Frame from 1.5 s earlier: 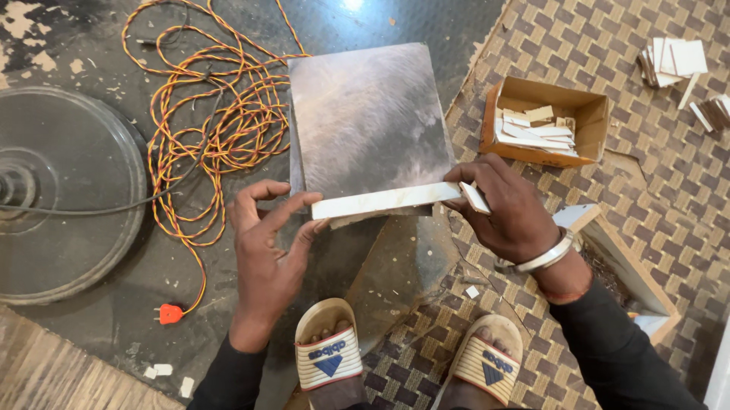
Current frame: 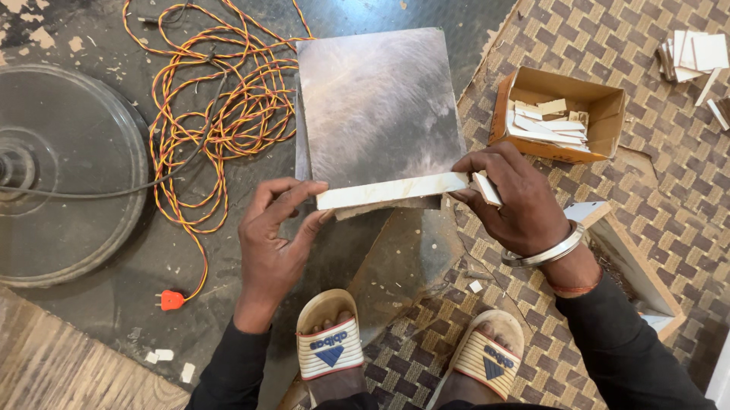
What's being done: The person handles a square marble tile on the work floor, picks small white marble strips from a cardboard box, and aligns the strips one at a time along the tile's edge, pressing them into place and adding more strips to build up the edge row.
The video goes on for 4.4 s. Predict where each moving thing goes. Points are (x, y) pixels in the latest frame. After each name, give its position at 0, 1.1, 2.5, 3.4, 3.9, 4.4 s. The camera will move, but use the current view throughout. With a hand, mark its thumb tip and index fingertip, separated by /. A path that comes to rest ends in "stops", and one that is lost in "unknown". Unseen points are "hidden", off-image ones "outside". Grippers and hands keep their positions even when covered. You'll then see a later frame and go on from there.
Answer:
long white marble strip: (392, 190) (409, 301) (404, 293) (404, 300) (430, 281) (571, 138)
short white marble piece: (487, 189) (487, 281) (459, 275) (468, 286) (553, 236) (662, 173)
bunch of small marble strips: hidden hidden hidden hidden (382, 291) (385, 321)
left hand: (329, 212)/(319, 183) (356, 312)/(359, 300) (358, 289)/(353, 301) (352, 300)/(352, 310) (358, 291)/(368, 286) (367, 319)/(372, 316)
right hand: (453, 194)/(461, 169) (469, 309)/(467, 304) (449, 293)/(453, 300) (447, 307)/(453, 302) (494, 287)/(489, 292) (632, 157)/(626, 158)

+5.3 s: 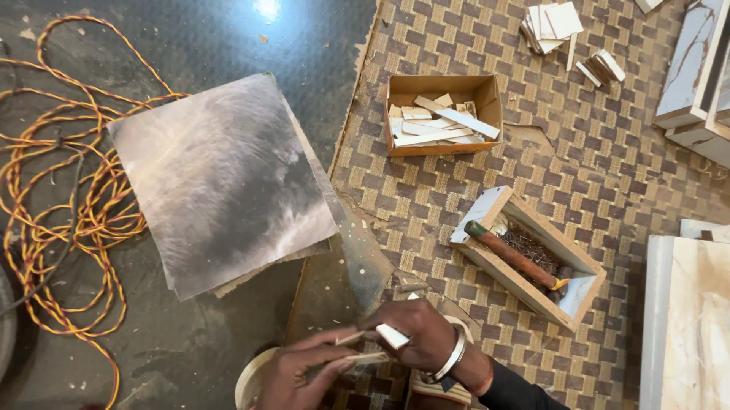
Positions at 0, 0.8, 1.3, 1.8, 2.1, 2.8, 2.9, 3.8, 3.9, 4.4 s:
long white marble strip: hidden hidden (472, 123) (464, 127) (464, 136) (464, 140) (447, 139) (245, 262) (252, 259) (269, 250)
short white marble piece: (392, 336) (432, 121) (428, 100) hidden hidden hidden hidden (263, 222) (296, 198) (368, 222)
bunch of small marble strips: (360, 351) (320, 356) (324, 345) (326, 340) (325, 337) (328, 337) (326, 336) (327, 335) (324, 337) (342, 336)
left hand: (339, 362)/(347, 347) (316, 361)/(324, 346) (316, 352)/(322, 339) (316, 347)/(324, 335) (315, 348)/(321, 337) (316, 348)/(323, 338) (314, 348)/(320, 337) (317, 348)/(321, 334) (315, 349)/(319, 335) (331, 349)/(334, 334)
right hand: (378, 338)/(369, 329) (434, 138)/(433, 128) (436, 124)/(436, 121) (428, 148)/(437, 133) (428, 144)/(435, 131) (432, 152)/(437, 144) (434, 148)/(441, 141) (264, 238)/(255, 221) (280, 216)/(277, 197) (339, 241)/(333, 201)

